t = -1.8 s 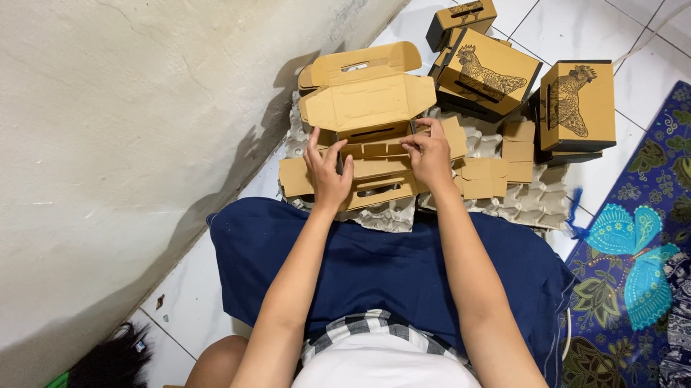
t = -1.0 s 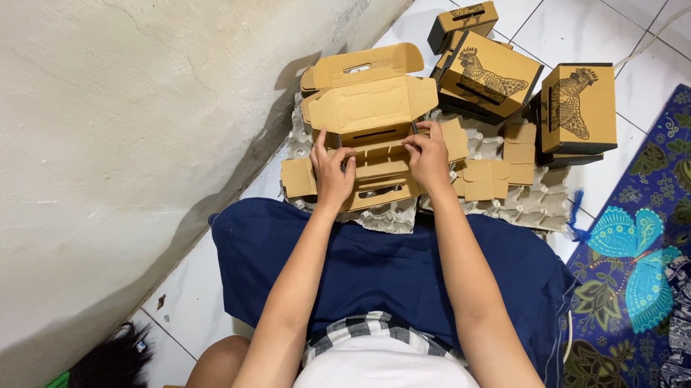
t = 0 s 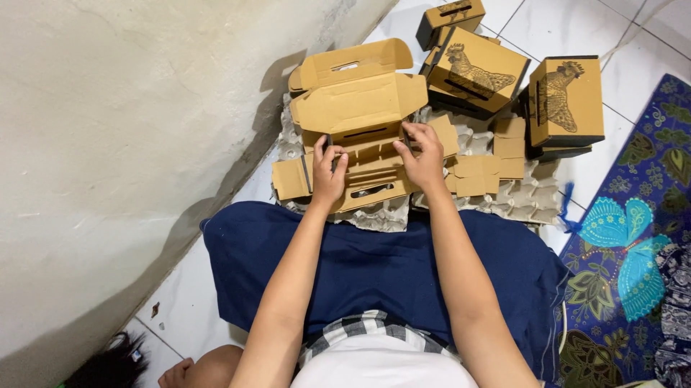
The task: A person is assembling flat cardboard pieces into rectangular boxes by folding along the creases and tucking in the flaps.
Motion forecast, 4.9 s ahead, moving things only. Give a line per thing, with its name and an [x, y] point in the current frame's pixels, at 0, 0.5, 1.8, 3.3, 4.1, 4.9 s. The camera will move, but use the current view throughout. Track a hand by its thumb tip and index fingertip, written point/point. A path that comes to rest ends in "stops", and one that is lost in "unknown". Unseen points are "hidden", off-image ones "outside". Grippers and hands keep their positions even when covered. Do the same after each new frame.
small cardboard divider piece: [469, 176] [470, 172] [395, 138] [382, 140] stops
right hand: [394, 142]/[400, 124] [465, 179]/[487, 173] [402, 146]/[406, 129] [389, 154]/[386, 140] [389, 155]/[384, 143] [389, 151]/[383, 148]

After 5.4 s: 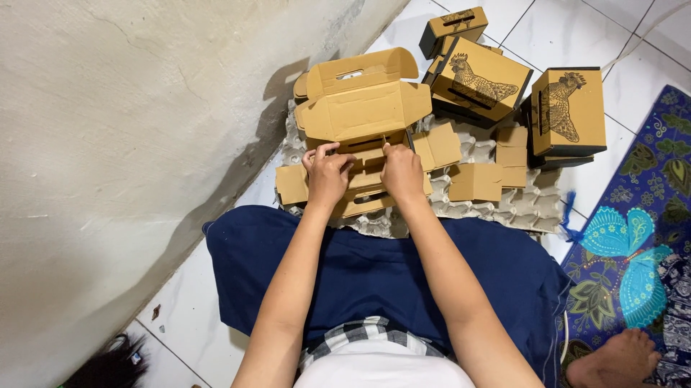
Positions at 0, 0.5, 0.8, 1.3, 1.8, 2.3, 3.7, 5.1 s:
small cardboard divider piece: [466, 182] [466, 182] [466, 182] [466, 182] [470, 180] [477, 151] [363, 151] [361, 152]
long slotted cardboard divider strip: [368, 161] [369, 160] [368, 160] [377, 162] [380, 161] [379, 160] [394, 155] [396, 154]
right hand: [390, 154]/[386, 156] [389, 159]/[385, 150] [383, 161]/[388, 147] [419, 157]/[421, 156] [468, 185]/[476, 184] [480, 161]/[487, 155] [367, 168]/[365, 156] [366, 165]/[361, 160]

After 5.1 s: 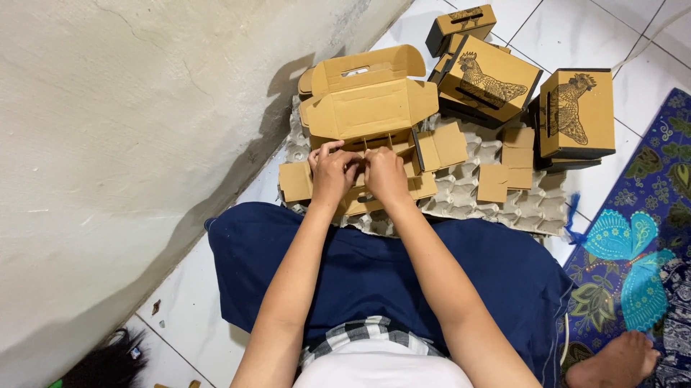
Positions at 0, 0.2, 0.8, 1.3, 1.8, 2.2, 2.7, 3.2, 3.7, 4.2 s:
brown cardboard box with rooster print: [373, 151] [372, 150] [372, 150] [371, 139] [373, 141] [377, 156] [383, 161] [381, 163] [382, 166] [384, 171]
long slotted cardboard divider strip: [401, 152] [400, 151] [378, 159] [378, 159] [378, 159] [378, 159] hidden hidden hidden hidden
left hand: [356, 164]/[358, 160] [356, 164]/[358, 159] [353, 155]/[348, 140] [308, 113]/[304, 115] [327, 137]/[326, 138] [343, 161]/[340, 163] [346, 172]/[336, 158] [364, 215]/[325, 148] [360, 196]/[332, 142] [361, 196]/[337, 132]
right hand: [370, 162]/[365, 157] [371, 163]/[367, 156] [414, 122]/[423, 120] [425, 87]/[434, 84] [422, 114]/[425, 110] [421, 144]/[422, 139] [414, 151]/[418, 146] [407, 192]/[431, 131] [405, 189]/[418, 134] [405, 193]/[429, 133]

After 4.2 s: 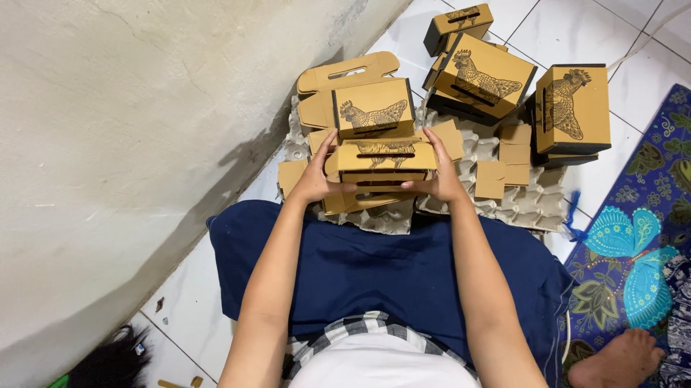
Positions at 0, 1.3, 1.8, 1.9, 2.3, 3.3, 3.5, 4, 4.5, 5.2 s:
brown cardboard box with rooster print: [381, 165] [379, 151] [378, 160] stops
left hand: [358, 190]/[334, 127] [351, 164]/[339, 138] [361, 201]/[338, 140] [361, 205]/[337, 140] [369, 203]/[337, 140] [364, 179]/[344, 150] [369, 183]/[345, 151] [375, 181]/[344, 145] stops
right hand: [402, 187]/[425, 127] [404, 182]/[422, 134] [410, 178]/[419, 137] [411, 176]/[418, 136] [415, 174]/[419, 136] [399, 182]/[413, 146] [397, 180]/[413, 145] [402, 179]/[424, 140] [432, 142]/[426, 148] [419, 140]/[431, 119]

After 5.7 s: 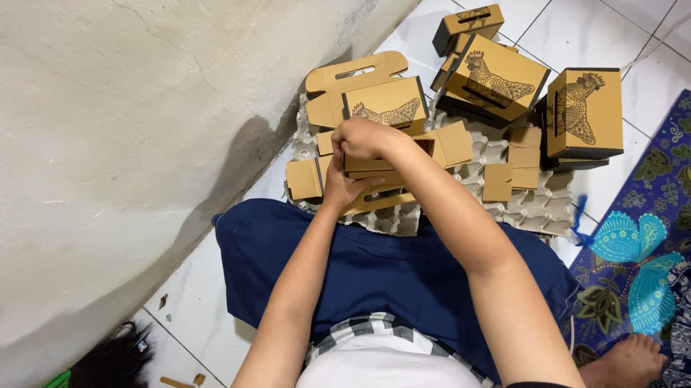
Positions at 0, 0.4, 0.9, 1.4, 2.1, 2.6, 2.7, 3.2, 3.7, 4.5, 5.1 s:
brown cardboard box with rooster print: [387, 161] [383, 161] [384, 160] [381, 162] [383, 167] [382, 172] [383, 172] [382, 172] [384, 175] [395, 165] [385, 166]
left hand: [383, 182]/[349, 143] [384, 182]/[347, 139] [377, 176]/[349, 143] [357, 168]/[340, 128] [355, 175]/[341, 137] [353, 174]/[345, 145] [357, 174]/[348, 148] [357, 168]/[348, 145] [377, 165]/[347, 163] [361, 164]/[350, 141] [345, 175]/[335, 155]
right hand: [343, 144]/[337, 159] [344, 141]/[338, 158] [404, 165]/[419, 91] [414, 169]/[428, 126] [412, 177]/[423, 137] [412, 174]/[420, 144] [412, 174]/[422, 146] [410, 176]/[421, 151] [393, 158]/[420, 160] [357, 207]/[360, 146] [395, 179]/[419, 133]

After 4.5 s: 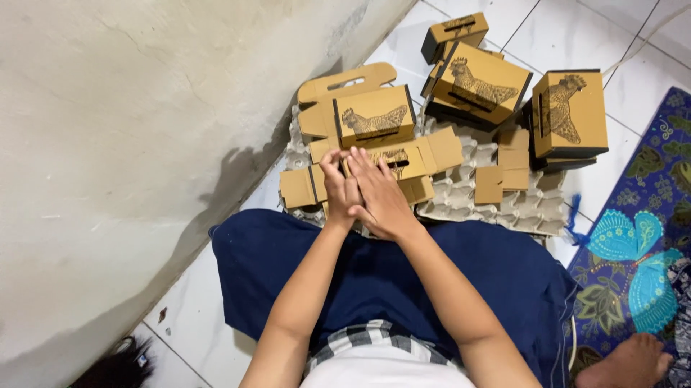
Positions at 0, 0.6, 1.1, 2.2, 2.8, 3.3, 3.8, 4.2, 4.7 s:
brown cardboard box with rooster print: [383, 175] [375, 176] [392, 171] [378, 169] [391, 173] [402, 176] [475, 172] [516, 183] [575, 126]
left hand: [351, 175]/[339, 153] [337, 186]/[325, 167] [393, 177]/[382, 142] [354, 191]/[330, 148] [363, 167]/[351, 140] [375, 165]/[364, 142] [417, 175]/[413, 165] [431, 197]/[422, 171] [432, 198]/[414, 170]
right hand: [345, 218]/[348, 157] [385, 189]/[407, 143] [383, 179]/[417, 124] [417, 174]/[415, 144] [414, 185]/[437, 161] [429, 190]/[438, 165] [509, 186]/[517, 174] [544, 201]/[550, 194] [598, 161]/[605, 165]

